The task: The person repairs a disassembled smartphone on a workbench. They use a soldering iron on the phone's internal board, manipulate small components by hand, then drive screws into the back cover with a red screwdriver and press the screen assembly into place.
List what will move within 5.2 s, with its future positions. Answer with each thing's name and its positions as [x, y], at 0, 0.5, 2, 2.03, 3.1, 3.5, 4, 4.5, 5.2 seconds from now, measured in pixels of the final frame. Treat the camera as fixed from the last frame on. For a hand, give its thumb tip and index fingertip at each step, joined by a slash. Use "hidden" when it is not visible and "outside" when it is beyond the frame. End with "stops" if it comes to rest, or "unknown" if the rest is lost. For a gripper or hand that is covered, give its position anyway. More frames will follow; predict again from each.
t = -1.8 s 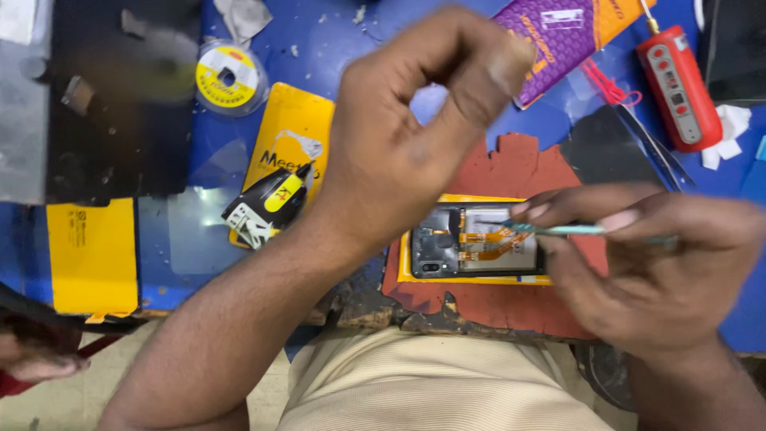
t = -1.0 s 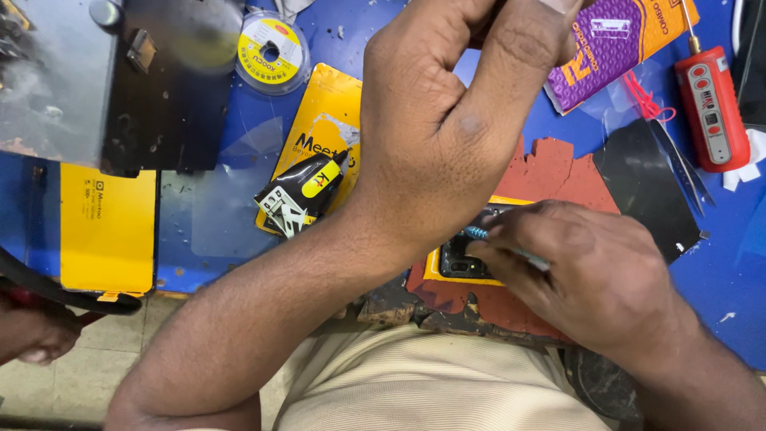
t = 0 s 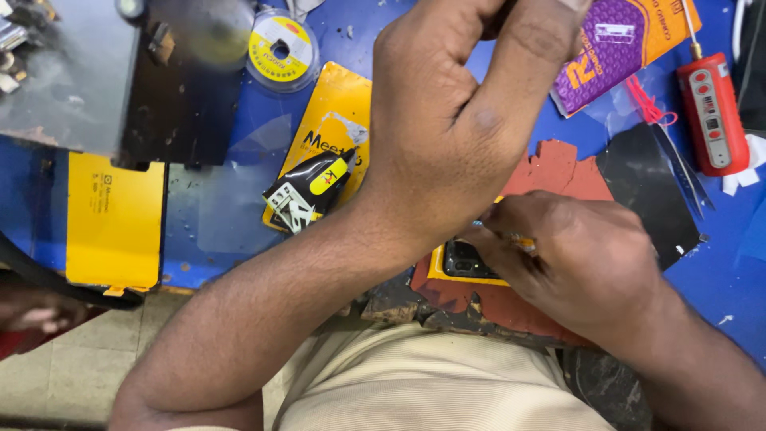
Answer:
teal precision screwdriver: [493, 229] [478, 219] [692, 241] [691, 241] [689, 243] [677, 233] [669, 230] [713, 230] [659, 201]
left hand: [548, 15]/[559, 47] [552, 16]/[562, 44] [558, 284]/[601, 206] [559, 284]/[601, 206] [550, 284]/[597, 209] [553, 285]/[600, 210] [556, 287]/[602, 213] [552, 293]/[598, 216] [644, 176]/[674, 145]
right hand: [478, 245]/[489, 223] [471, 243]/[494, 213] [678, 231]/[759, 217] [678, 230]/[758, 218] [676, 229]/[750, 224] [666, 232]/[734, 209] [666, 228]/[715, 211] [700, 227]/[753, 211] [694, 249]/[702, 240]

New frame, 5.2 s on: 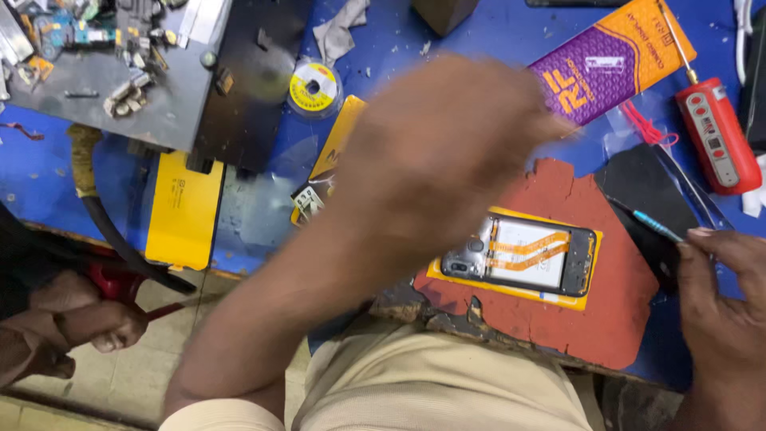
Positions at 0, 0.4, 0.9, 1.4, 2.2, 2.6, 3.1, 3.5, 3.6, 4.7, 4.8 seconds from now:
black glue tube with yellow label: [312, 198] [351, 180] [521, 294] [534, 282] [502, 258] [501, 262] [502, 268] [503, 276] [503, 277] [495, 293] [493, 294]
left hand: [524, 155]/[528, 129] [360, 215]/[349, 146] [526, 353]/[528, 304] [455, 285]/[448, 271] [366, 231]/[359, 227] [370, 229]/[360, 223] [373, 228]/[364, 222] stops
right hand: [691, 262]/[696, 252] [672, 277]/[682, 278] [534, 309]/[526, 271] [515, 293]/[546, 273] [484, 251]/[481, 224] [486, 254]/[477, 226] [485, 256]/[479, 228] [493, 264]/[484, 237] [495, 266]/[484, 239] [458, 282]/[470, 250] [461, 282]/[468, 252]

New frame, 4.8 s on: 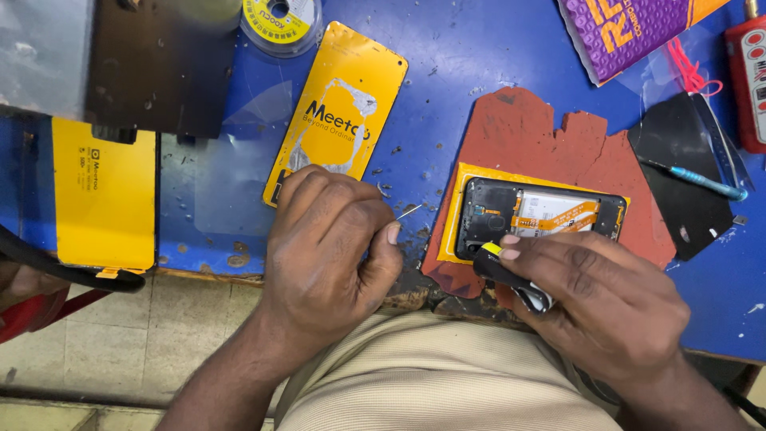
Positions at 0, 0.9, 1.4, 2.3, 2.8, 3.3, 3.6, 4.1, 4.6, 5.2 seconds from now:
black glue tube with yellow label: [509, 273] [513, 282] [518, 285] [526, 285] [539, 286] [582, 290] [609, 293] [658, 295] [692, 297] [707, 294]
thin metal pin: [408, 212] [494, 243] [497, 242] [499, 242] [502, 241] [503, 241] [508, 242] [517, 241] hidden hidden
left hand: [391, 226]/[382, 221] [474, 248]/[483, 228] [471, 250]/[483, 225] [471, 251]/[487, 224] [477, 251]/[481, 239] [477, 248]/[477, 246] [481, 249]/[482, 246] [494, 246]/[491, 249] [499, 239]/[496, 245] [503, 240]/[501, 248]
right hand: [499, 280]/[518, 247] [507, 297]/[525, 260] [513, 293]/[529, 261] [523, 289]/[541, 263] [529, 290]/[551, 264] [576, 293]/[596, 264] [603, 292]/[627, 265] [655, 298]/[682, 269] [683, 302]/[716, 269] [690, 296]/[731, 265]

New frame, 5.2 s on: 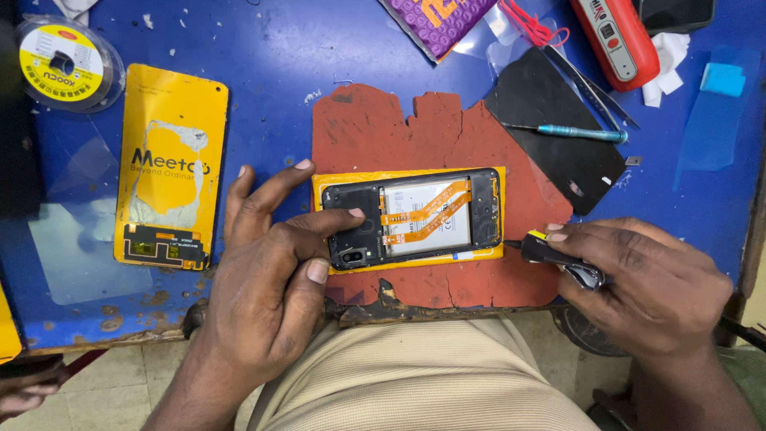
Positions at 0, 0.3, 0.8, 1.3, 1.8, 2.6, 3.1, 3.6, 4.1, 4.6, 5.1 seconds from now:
black glue tube with yellow label: [558, 257] [560, 249] [561, 232] [562, 214] [562, 201] [562, 184] [555, 169] [555, 176] [399, 212] [339, 240] [326, 214]
left hand: [316, 257]/[318, 264] [316, 257]/[317, 262] [317, 258]/[319, 263] [319, 254]/[319, 261] [319, 254]/[319, 261] [317, 255]/[318, 260] [319, 252]/[318, 260] [318, 256]/[313, 261] [318, 326]/[307, 310] [302, 358]/[268, 353] [305, 364]/[274, 348]
right hand: [551, 262]/[567, 226] [558, 250]/[572, 223] [566, 227]/[570, 207] [563, 216]/[569, 190] [569, 195]/[572, 174] [566, 183]/[573, 158] [562, 170]/[565, 142] [563, 182]/[567, 152] [408, 220]/[393, 182] [351, 252]/[312, 217] [341, 225]/[308, 191]

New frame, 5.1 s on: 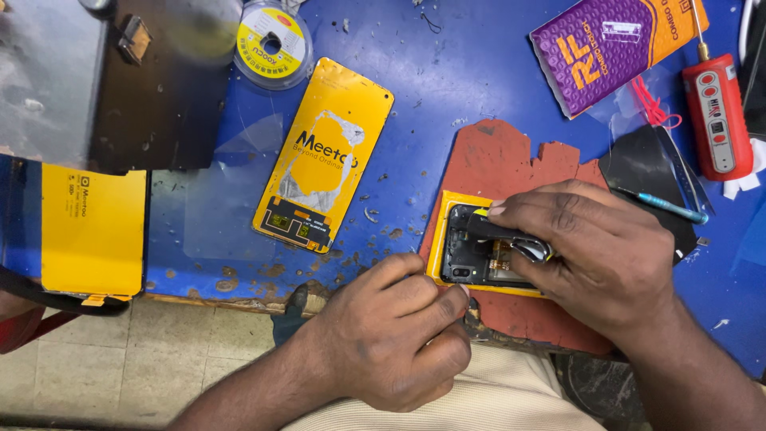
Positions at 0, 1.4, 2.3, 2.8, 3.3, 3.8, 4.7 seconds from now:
black glue tube with yellow label: [505, 233] [555, 216] [613, 221] [647, 227] [674, 230] [691, 239] [721, 315]
thin metal pin: hidden hidden hidden hidden hidden [499, 282] [583, 327]
left hand: [448, 363]/[434, 343] [465, 307]/[459, 293] [469, 306]/[468, 281] [465, 301]/[468, 285] [468, 306]/[471, 289] [470, 299]/[476, 286] [564, 336]/[573, 331]
right hand: [505, 245]/[506, 211] [545, 221]/[554, 191] [605, 222]/[615, 199] [641, 231]/[653, 204] [667, 236]/[684, 207] [685, 246]/[703, 218] [711, 331]/[713, 283]

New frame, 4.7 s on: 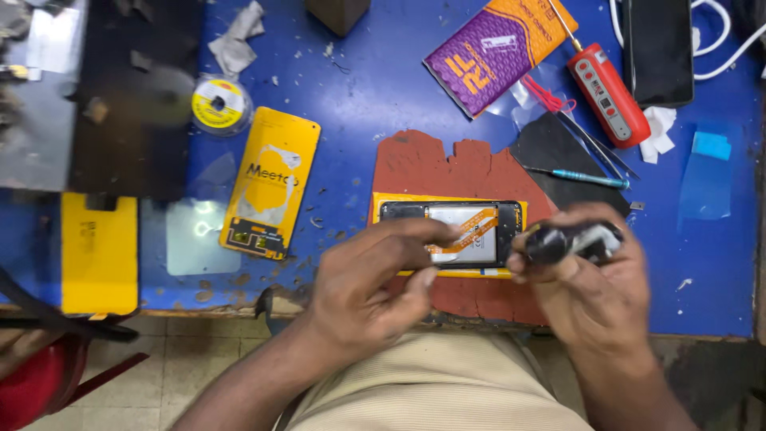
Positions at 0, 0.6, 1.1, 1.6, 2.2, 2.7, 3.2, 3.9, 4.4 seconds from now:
black glue tube with yellow label: [572, 243] [535, 245] [529, 246] [524, 244] [520, 244] [520, 272] [435, 234] [284, 126] [282, 121]
thin metal pin: [445, 265] [484, 277] [478, 277] [470, 276] [465, 276] [452, 284] hidden hidden hidden
left hand: [427, 272]/[426, 264] [457, 289]/[451, 285] [449, 290]/[446, 285] [444, 288]/[441, 286] [441, 288]/[435, 284] [439, 297]/[435, 282] [452, 277]/[443, 195] [304, 156]/[274, 105] [277, 135]/[268, 98]
right hand: [565, 257]/[563, 219] [540, 261]/[522, 233] [533, 259]/[517, 232] [525, 257]/[512, 230] [523, 256]/[509, 230] [512, 280]/[518, 251] [467, 231]/[421, 196] outside outside

